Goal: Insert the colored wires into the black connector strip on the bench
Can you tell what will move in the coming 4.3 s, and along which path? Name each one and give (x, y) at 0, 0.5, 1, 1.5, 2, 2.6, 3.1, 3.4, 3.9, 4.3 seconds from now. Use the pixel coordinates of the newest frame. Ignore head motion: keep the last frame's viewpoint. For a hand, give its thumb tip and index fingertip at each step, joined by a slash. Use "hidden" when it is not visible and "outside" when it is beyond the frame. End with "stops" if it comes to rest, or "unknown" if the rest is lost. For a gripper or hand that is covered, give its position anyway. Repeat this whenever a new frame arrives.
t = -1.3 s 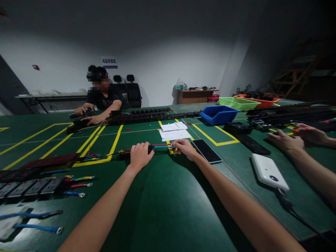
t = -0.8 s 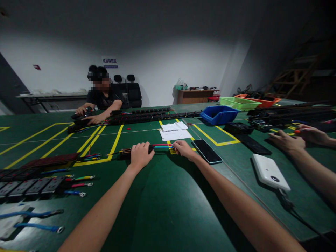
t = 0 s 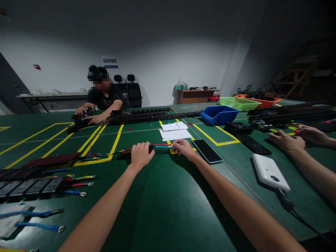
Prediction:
right hand: (172, 145)/(173, 145) (171, 145)/(172, 144) (172, 142)/(173, 146) (169, 144)/(176, 151) (168, 141)/(175, 146) (168, 140)/(175, 145) (168, 137)/(171, 139) (170, 140)/(178, 144) (168, 141)/(176, 145) (167, 137)/(169, 140)

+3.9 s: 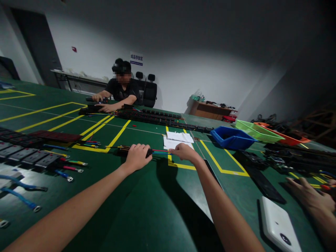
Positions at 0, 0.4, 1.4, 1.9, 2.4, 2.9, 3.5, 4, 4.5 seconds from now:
black connector strip with colored wires: (144, 152) (144, 151) (144, 152) (144, 152) (144, 152) (143, 151) (143, 150) (143, 156) (134, 178)
left hand: (152, 154)/(149, 152) (152, 154)/(150, 151) (152, 154)/(149, 152) (152, 154)/(149, 152) (152, 154)/(150, 152) (151, 155)/(149, 150) (151, 154)/(149, 148) (150, 159)/(147, 155) (146, 182)/(142, 177)
right hand: (169, 150)/(176, 157) (169, 145)/(171, 150) (172, 153)/(176, 157) (171, 158)/(173, 159) (170, 159)/(175, 161) (170, 157)/(170, 159) (170, 156)/(170, 157) (169, 161)/(170, 161) (171, 180)/(171, 174)

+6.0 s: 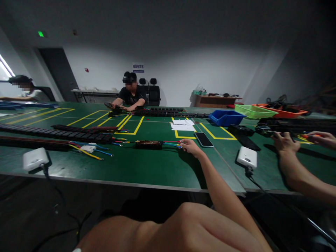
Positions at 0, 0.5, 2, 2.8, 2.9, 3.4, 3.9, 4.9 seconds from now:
right hand: (180, 145)/(179, 143) (179, 144)/(179, 143) (181, 141)/(181, 147) (181, 139)/(181, 145) (182, 138)/(181, 144) (180, 142)/(179, 144) (183, 138)/(182, 143) (182, 139)/(181, 143)

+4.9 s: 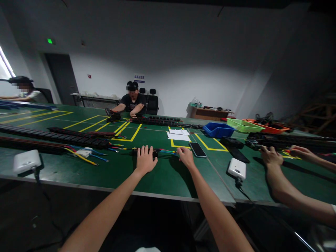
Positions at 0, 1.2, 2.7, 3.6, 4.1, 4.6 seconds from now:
right hand: (178, 148)/(176, 152) (178, 149)/(177, 152) (178, 150)/(178, 151) (184, 146)/(182, 146) (180, 147)/(179, 150) unknown

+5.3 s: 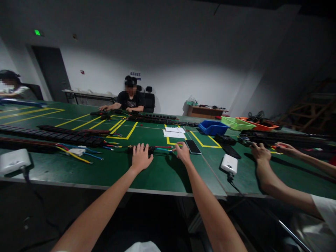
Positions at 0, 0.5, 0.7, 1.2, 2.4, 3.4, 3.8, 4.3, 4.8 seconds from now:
right hand: (175, 145)/(176, 143) (176, 143)/(176, 143) (175, 146)/(176, 145) (171, 150)/(170, 146) (173, 150)/(172, 147) (172, 152)/(169, 147) (173, 148)/(173, 150) (171, 147)/(173, 150) (173, 148)/(171, 146)

